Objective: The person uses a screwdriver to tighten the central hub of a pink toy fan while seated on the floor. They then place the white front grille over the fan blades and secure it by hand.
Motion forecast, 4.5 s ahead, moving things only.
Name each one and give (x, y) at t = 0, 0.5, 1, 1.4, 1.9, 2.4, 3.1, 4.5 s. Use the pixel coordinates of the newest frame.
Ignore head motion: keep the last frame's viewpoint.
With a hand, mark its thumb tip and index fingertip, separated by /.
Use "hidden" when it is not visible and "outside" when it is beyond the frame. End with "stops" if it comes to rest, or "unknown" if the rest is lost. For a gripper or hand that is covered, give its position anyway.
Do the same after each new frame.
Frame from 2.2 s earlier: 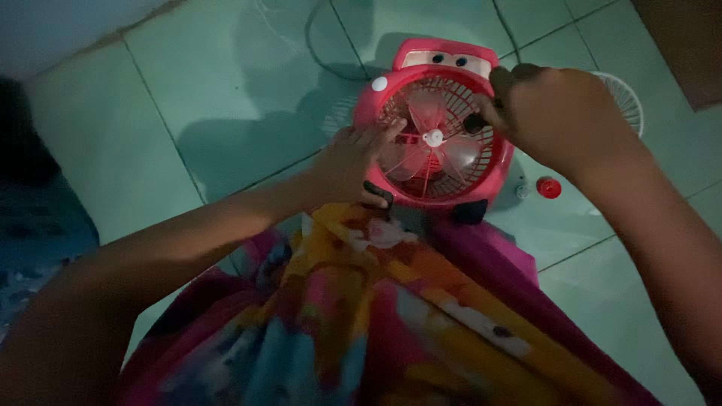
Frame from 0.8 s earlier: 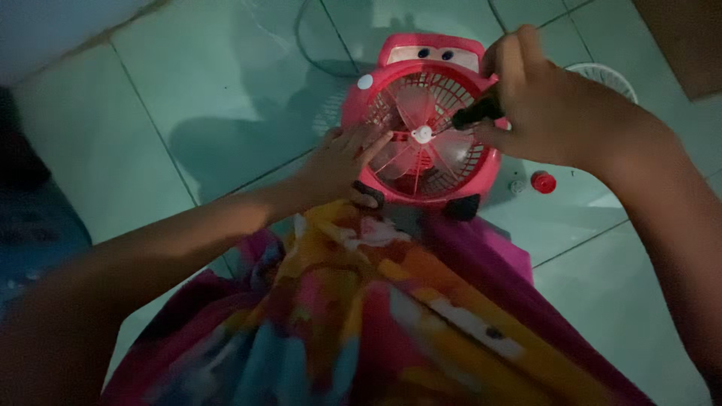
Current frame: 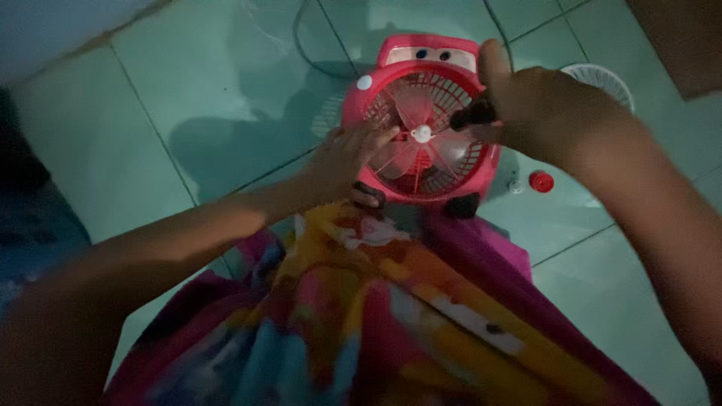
black and yellow screwdriver: (474, 114) (457, 107) (468, 108) (461, 116) (466, 112) (464, 113) (452, 115) (620, 170)
right hand: (466, 133)/(493, 80) (449, 122)/(464, 72) (480, 125)/(500, 75) (466, 113)/(489, 83) (480, 114)/(484, 66) (444, 128)/(474, 70) (445, 124)/(481, 88) (592, 167)/(596, 162)

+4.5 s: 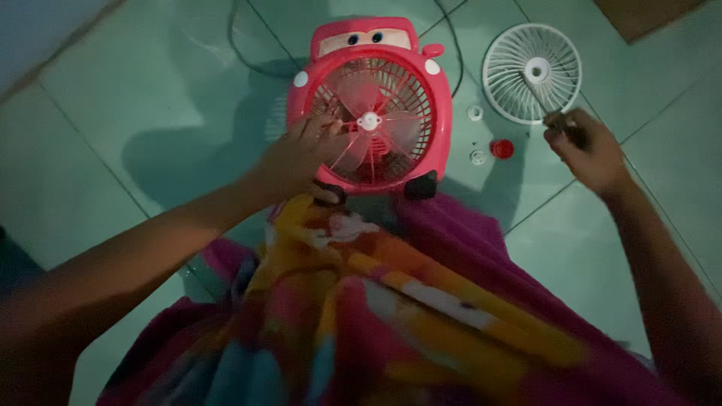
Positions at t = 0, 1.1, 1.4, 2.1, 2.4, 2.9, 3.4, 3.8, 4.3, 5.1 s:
black and yellow screwdriver: (570, 132) (540, 215) (540, 215) (540, 215) (540, 215) (540, 215) (540, 215) (540, 215) (543, 216) (530, 144)
tiny dark screw: (495, 135) hidden hidden hidden (456, 105) (423, 112) (388, 120) (360, 126) stops
right hand: (547, 132)/(551, 126) (487, 151)/(488, 138) (479, 149)/(476, 139) (484, 134)/(484, 127) (463, 112)/(461, 104) (364, 130)/(363, 120) (369, 133)/(365, 125) (387, 136)/(391, 100) (545, 180)/(571, 172) (523, 147)/(538, 131)

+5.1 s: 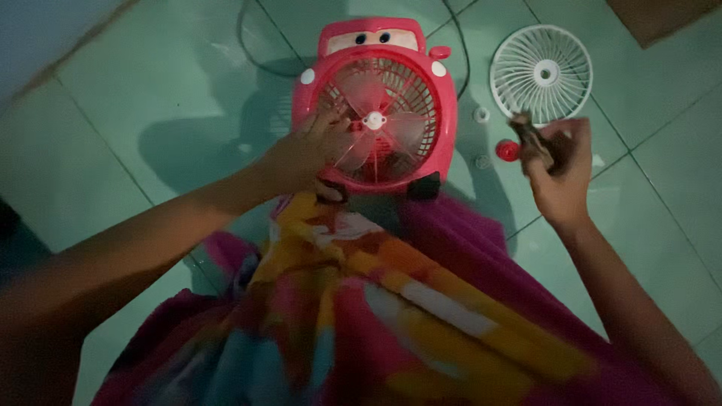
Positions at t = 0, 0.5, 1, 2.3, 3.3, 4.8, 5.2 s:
black and yellow screwdriver: (537, 144) (432, 86) (407, 84) (331, 92) (330, 85) (341, 89) (345, 92)
right hand: (531, 148)/(547, 132) (425, 101)/(440, 72) (411, 105)/(422, 72) (362, 93)/(351, 59) (361, 74)/(344, 59) (349, 106)/(355, 65) (371, 89)/(366, 42)

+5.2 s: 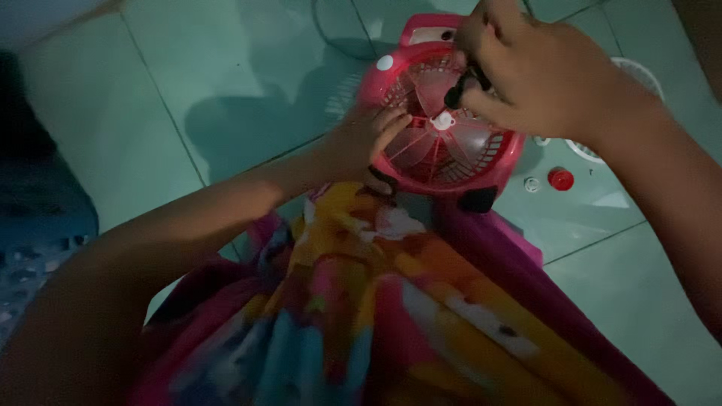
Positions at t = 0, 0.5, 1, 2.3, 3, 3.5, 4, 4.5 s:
black and yellow screwdriver: (465, 86) (467, 85) (479, 93) (463, 85) (459, 86) (465, 87) (467, 86) (460, 96)
right hand: (470, 87)/(477, 38) (471, 85)/(482, 49) (480, 107)/(487, 60) (460, 83)/(476, 47) (448, 78)/(473, 24) (471, 80)/(464, 45) (473, 100)/(482, 39) (461, 76)/(478, 46)

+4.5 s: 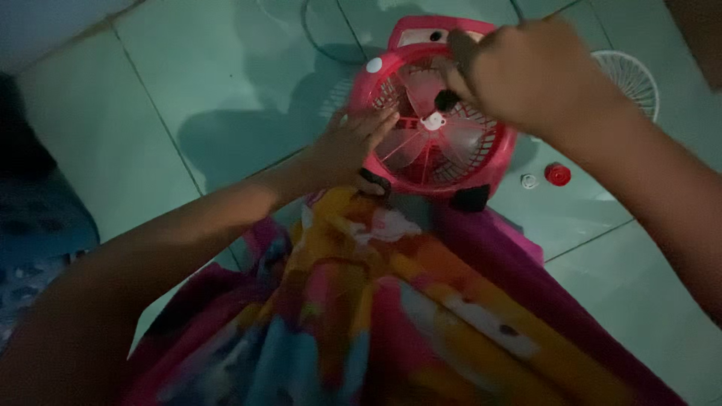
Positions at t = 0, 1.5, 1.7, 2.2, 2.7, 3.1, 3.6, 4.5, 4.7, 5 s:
black and yellow screwdriver: (450, 97) (461, 94) (460, 95) (458, 93) (456, 97) (442, 95) (444, 105) (448, 89) (439, 88) (434, 95)
right hand: (449, 77)/(466, 47) (467, 117)/(472, 65) (477, 118)/(481, 55) (478, 106)/(472, 60) (459, 87)/(482, 47) (447, 85)/(458, 48) (466, 109)/(467, 83) (468, 97)/(484, 43) (468, 81)/(461, 29) (435, 90)/(459, 44)

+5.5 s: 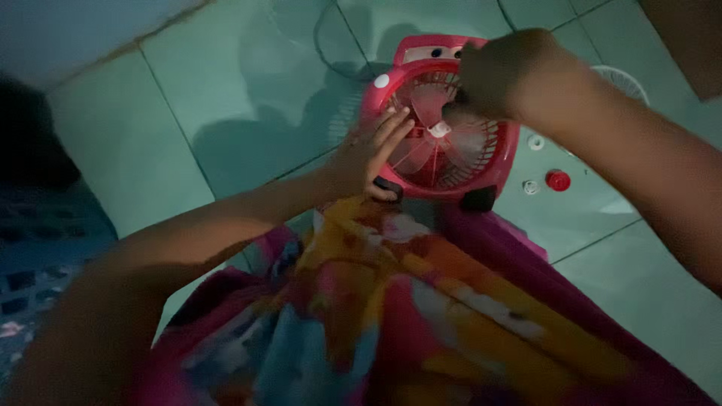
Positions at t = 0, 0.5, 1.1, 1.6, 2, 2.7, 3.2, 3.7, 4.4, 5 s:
black and yellow screwdriver: (455, 107) (440, 103) (445, 103) (454, 105) (449, 101) (453, 107) (445, 106) (444, 105) (446, 109) (443, 113)
left hand: (394, 204)/(408, 126) (393, 206)/(418, 144) (394, 206)/(415, 141) (397, 206)/(420, 150) stops
right hand: (462, 118)/(466, 85) (440, 104)/(442, 87) (453, 123)/(440, 86) (469, 96)/(478, 84) (471, 104)/(476, 68) (467, 96)/(472, 87) (475, 103)/(447, 64) (446, 101)/(475, 79) (490, 104)/(477, 76) (445, 105)/(486, 97)

